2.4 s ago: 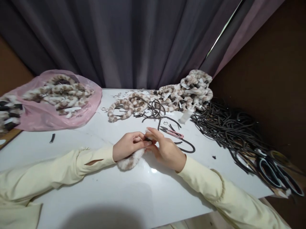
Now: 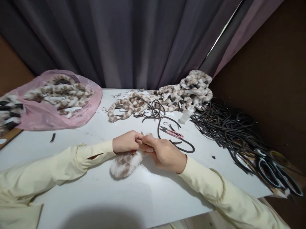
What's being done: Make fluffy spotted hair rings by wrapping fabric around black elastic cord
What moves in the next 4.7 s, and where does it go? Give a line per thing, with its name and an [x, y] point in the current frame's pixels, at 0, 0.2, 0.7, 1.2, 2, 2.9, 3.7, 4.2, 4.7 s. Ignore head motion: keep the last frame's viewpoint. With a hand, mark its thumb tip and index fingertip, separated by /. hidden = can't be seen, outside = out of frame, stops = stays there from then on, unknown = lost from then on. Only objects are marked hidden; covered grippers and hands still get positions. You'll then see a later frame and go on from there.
fluffy spotted hair ring: [128, 162] [127, 162] [130, 158] [134, 159] [135, 159] [141, 156] [139, 158] [141, 157] [143, 154]
left hand: [150, 151]/[149, 150] [150, 151]/[151, 151] [148, 151]/[149, 151] [148, 149]/[147, 149] [147, 142]/[146, 144] [147, 145]/[136, 155] [146, 139]/[131, 144] [146, 140]/[135, 149] [145, 145]/[143, 153]
right hand: [152, 151]/[140, 139] [152, 150]/[140, 142] [153, 144]/[147, 146] [150, 145]/[146, 147] [147, 147]/[143, 145] [154, 144]/[147, 143] [150, 141]/[144, 137] [148, 139]/[144, 141] [148, 142]/[147, 137]

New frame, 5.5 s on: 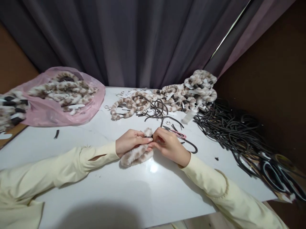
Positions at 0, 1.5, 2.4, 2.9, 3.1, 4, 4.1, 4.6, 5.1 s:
fluffy spotted hair ring: [138, 153] [140, 154] [142, 150] [142, 148] [146, 143] [156, 143] [156, 143] [155, 141] [154, 138]
small white glue bottle: [189, 117] [189, 117] [189, 117] [189, 117] [189, 117] [191, 116] [191, 115] [183, 148] [169, 151]
left hand: [154, 139]/[151, 142] [153, 137]/[150, 140] [152, 133]/[148, 137] [153, 129]/[150, 132] [155, 128]/[152, 133] [154, 136]/[151, 143] [154, 135]/[151, 143] [153, 133]/[152, 141] [155, 136]/[152, 142]
right hand: [150, 142]/[156, 143] [156, 141]/[152, 141] [154, 145]/[151, 142] [143, 141]/[152, 152] [146, 141]/[151, 151] [183, 118]/[188, 118] [183, 116]/[185, 117] [180, 145]/[179, 145] [166, 148]/[167, 150]

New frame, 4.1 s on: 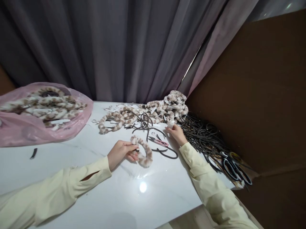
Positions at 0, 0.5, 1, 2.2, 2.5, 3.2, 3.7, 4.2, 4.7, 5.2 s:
small white glue bottle: [171, 126] [164, 152] [153, 157] stops
right hand: [165, 127]/[167, 128] [163, 151]/[162, 152] [151, 155]/[153, 158] stops

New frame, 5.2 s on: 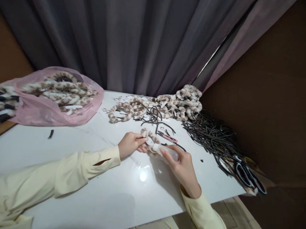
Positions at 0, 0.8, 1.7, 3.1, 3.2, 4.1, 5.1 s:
small white glue bottle: [165, 151] [165, 150] [166, 151] [191, 135] [196, 135] [184, 126] [184, 126]
pink thread snips: [168, 137] [168, 137] [168, 137] [168, 137] [168, 137] [168, 137] [174, 134]
left hand: [150, 139]/[148, 146] [149, 139]/[147, 146] [150, 139]/[147, 145] [150, 139]/[148, 144] [150, 138]/[147, 144] [146, 132]/[147, 136] [144, 132]/[146, 136]
right hand: [162, 149]/[163, 152] [163, 148]/[163, 152] [163, 148]/[162, 151] [195, 140]/[188, 139] [200, 137]/[193, 134] [186, 132]/[188, 136] [181, 136]/[174, 131]

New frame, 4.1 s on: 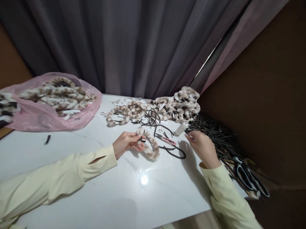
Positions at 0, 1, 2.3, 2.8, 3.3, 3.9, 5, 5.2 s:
fluffy spotted hair ring: [148, 144] [149, 143] [146, 140] [145, 140] [145, 140] [146, 139] [145, 135] [145, 136]
pink thread snips: [166, 140] [172, 136] [153, 144] [152, 143] [152, 143] [152, 140] [150, 143] [149, 144]
looped black elastic cord: [182, 151] [179, 147] [179, 143] stops
right hand: [184, 134]/[187, 138] [180, 138]/[172, 133] [150, 147]/[153, 150] [149, 147]/[152, 147] [149, 146]/[152, 148] [151, 143]/[153, 147] [148, 146]/[152, 151] [148, 146]/[152, 151]

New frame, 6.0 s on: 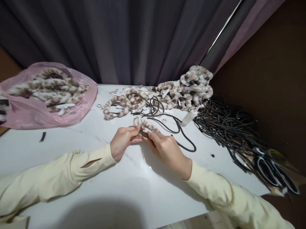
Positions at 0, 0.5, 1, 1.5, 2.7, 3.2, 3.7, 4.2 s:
right hand: [148, 140]/[149, 141] [147, 139]/[154, 145] [151, 137]/[157, 143] [151, 137]/[156, 141] [145, 134]/[151, 138] [148, 136]/[154, 139] stops

